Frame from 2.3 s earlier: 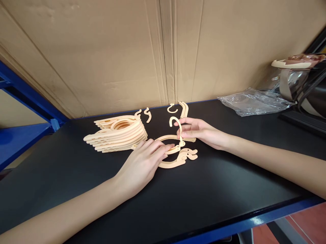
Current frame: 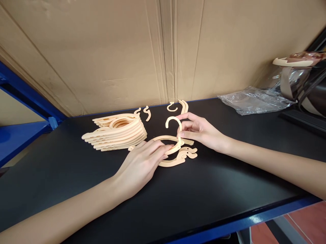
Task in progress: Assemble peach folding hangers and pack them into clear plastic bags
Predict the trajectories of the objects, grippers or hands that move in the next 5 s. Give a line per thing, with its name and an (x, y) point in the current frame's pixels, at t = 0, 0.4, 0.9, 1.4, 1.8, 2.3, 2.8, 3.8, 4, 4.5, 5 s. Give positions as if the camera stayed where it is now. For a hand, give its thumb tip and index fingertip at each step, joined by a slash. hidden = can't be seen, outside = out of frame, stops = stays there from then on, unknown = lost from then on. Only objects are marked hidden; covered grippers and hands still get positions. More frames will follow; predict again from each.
peach folding hanger with hook: (180, 142) (179, 141) (178, 140) (178, 140) (177, 145) (171, 142) (164, 140) (159, 141) (159, 141) (160, 141) (162, 143)
left hand: (166, 153)/(172, 149) (164, 153)/(171, 148) (161, 153)/(169, 147) (163, 152)/(170, 146) (168, 155)/(170, 146) (166, 152)/(166, 145) (159, 151)/(163, 141) (161, 143)/(162, 136) (161, 142)/(162, 136) (160, 143)/(163, 138) (162, 143)/(167, 141)
right hand: (179, 136)/(175, 122) (178, 134)/(175, 119) (178, 133)/(177, 120) (178, 135)/(178, 122) (176, 141)/(175, 129) (180, 135)/(178, 113) (184, 132)/(173, 125) (177, 146)/(184, 147) (177, 145)/(183, 145) (177, 143)/(183, 144) (177, 143)/(183, 142)

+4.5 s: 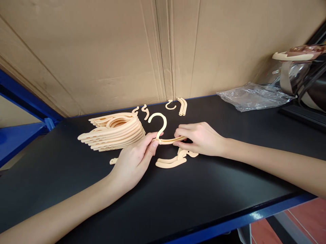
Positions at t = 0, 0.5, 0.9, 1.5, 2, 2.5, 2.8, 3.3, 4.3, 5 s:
peach folding hanger with hook: (158, 140) (160, 141) (159, 142) (159, 143) (160, 143) (159, 143) (159, 143) (159, 144) (185, 132) (182, 135)
left hand: (157, 142)/(162, 136) (160, 141)/(165, 140) (162, 143)/(166, 141) (160, 142)/(164, 142) (161, 149)/(162, 142) (162, 148)/(161, 141) (162, 148)/(160, 141) (162, 148)/(159, 146) (163, 150)/(164, 146) (175, 175)/(174, 161)
right hand: (176, 142)/(182, 142) (175, 141)/(181, 140) (175, 141)/(182, 140) (175, 150)/(181, 148) (173, 149)/(182, 149) (173, 149)/(181, 148) (172, 149)/(181, 150) (173, 150)/(181, 151) (183, 125)/(185, 126) (190, 128)/(184, 136)

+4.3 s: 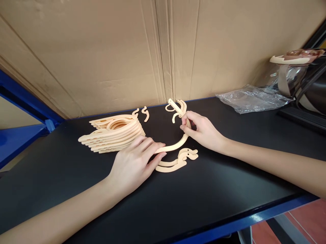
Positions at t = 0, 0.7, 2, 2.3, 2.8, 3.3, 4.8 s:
peach folding hanger with hook: (184, 134) (182, 137) (180, 133) (173, 141) (171, 141) (173, 137) (175, 142)
peach hanger end piece: (181, 155) (181, 154) (169, 159) (165, 149) (160, 148) (155, 152) (159, 160)
left hand: (163, 152)/(163, 148) (175, 177)/(173, 163) (169, 163)/(165, 157) (160, 156)/(160, 159) (159, 150)/(154, 160) (158, 152)/(149, 162) (163, 160)/(151, 164)
right hand: (183, 127)/(185, 128) (190, 130)/(184, 138) (170, 153)/(170, 152) (174, 142)/(173, 143) (173, 148)/(177, 147) (173, 150)/(175, 151) (175, 157)/(176, 157)

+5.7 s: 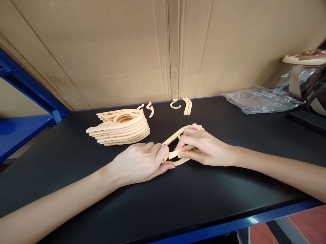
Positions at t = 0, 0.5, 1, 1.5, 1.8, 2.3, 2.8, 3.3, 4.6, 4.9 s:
peach folding hanger with hook: (181, 139) (180, 137) (182, 139) (187, 137) (189, 137) (188, 136) (187, 136) (186, 136) (174, 148) (175, 150)
peach hanger end piece: (165, 157) (164, 158) (163, 158) (173, 148) (178, 142) (172, 143) (169, 142) (170, 144) (165, 140) (169, 135)
left hand: (174, 163)/(158, 160) (171, 156)/(159, 160) (168, 155)/(159, 160) (166, 155)/(173, 154) (163, 150)/(173, 151) (165, 153)/(169, 151) (171, 154)/(166, 145) (170, 156)/(166, 148) (167, 146)/(170, 139) (165, 148)/(175, 148)
right hand: (179, 154)/(182, 156) (179, 155)/(181, 152) (182, 134)/(183, 138) (184, 128)/(181, 131) (186, 125)/(182, 129) (186, 127)/(180, 127) (186, 128)/(180, 126) (185, 129)/(180, 126) (181, 146)/(173, 147) (180, 139)/(179, 141)

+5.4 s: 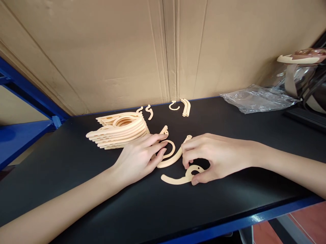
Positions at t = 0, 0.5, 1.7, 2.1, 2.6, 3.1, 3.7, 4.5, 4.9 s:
peach folding hanger with hook: (170, 152) (168, 148) (171, 147) (171, 149) (166, 151) (167, 147) (167, 145) (168, 147) (169, 150)
peach hanger end piece: (187, 178) (198, 140) (189, 131) (186, 127) (183, 132) (184, 137) (185, 136) (184, 140) (184, 146)
left hand: (165, 149)/(170, 144) (154, 146)/(171, 146) (169, 156)/(174, 146) (170, 156)/(171, 150) (167, 155)/(158, 161) (167, 153)/(166, 153) (167, 151)/(165, 156) (168, 153)/(170, 151) (168, 155)/(172, 153)
right hand: (193, 182)/(191, 172) (199, 136)/(202, 145) (190, 132)/(190, 134) (185, 130)/(188, 132) (183, 134)/(181, 136) (183, 141)/(181, 139) (181, 144)/(190, 144) (182, 144)/(189, 145) (181, 150)/(189, 148)

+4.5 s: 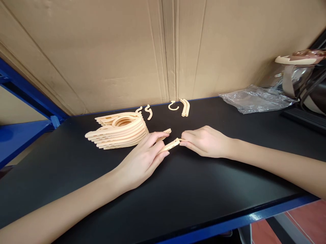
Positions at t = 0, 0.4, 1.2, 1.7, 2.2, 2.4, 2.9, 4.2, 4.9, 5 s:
peach hanger end piece: (183, 140) (183, 146) (186, 142) (186, 143) (187, 144) (186, 144) (187, 145) (186, 147) stops
left hand: (167, 152)/(169, 151) (168, 155)/(172, 152) (169, 155)/(168, 156) (169, 155)/(168, 157) (169, 155)/(169, 157) (168, 155)/(168, 158) (170, 156)/(169, 157) (170, 156)/(171, 157) (170, 155)/(167, 161) (170, 154)/(166, 157)
right hand: (181, 144)/(188, 145) (180, 150)/(188, 147) stops

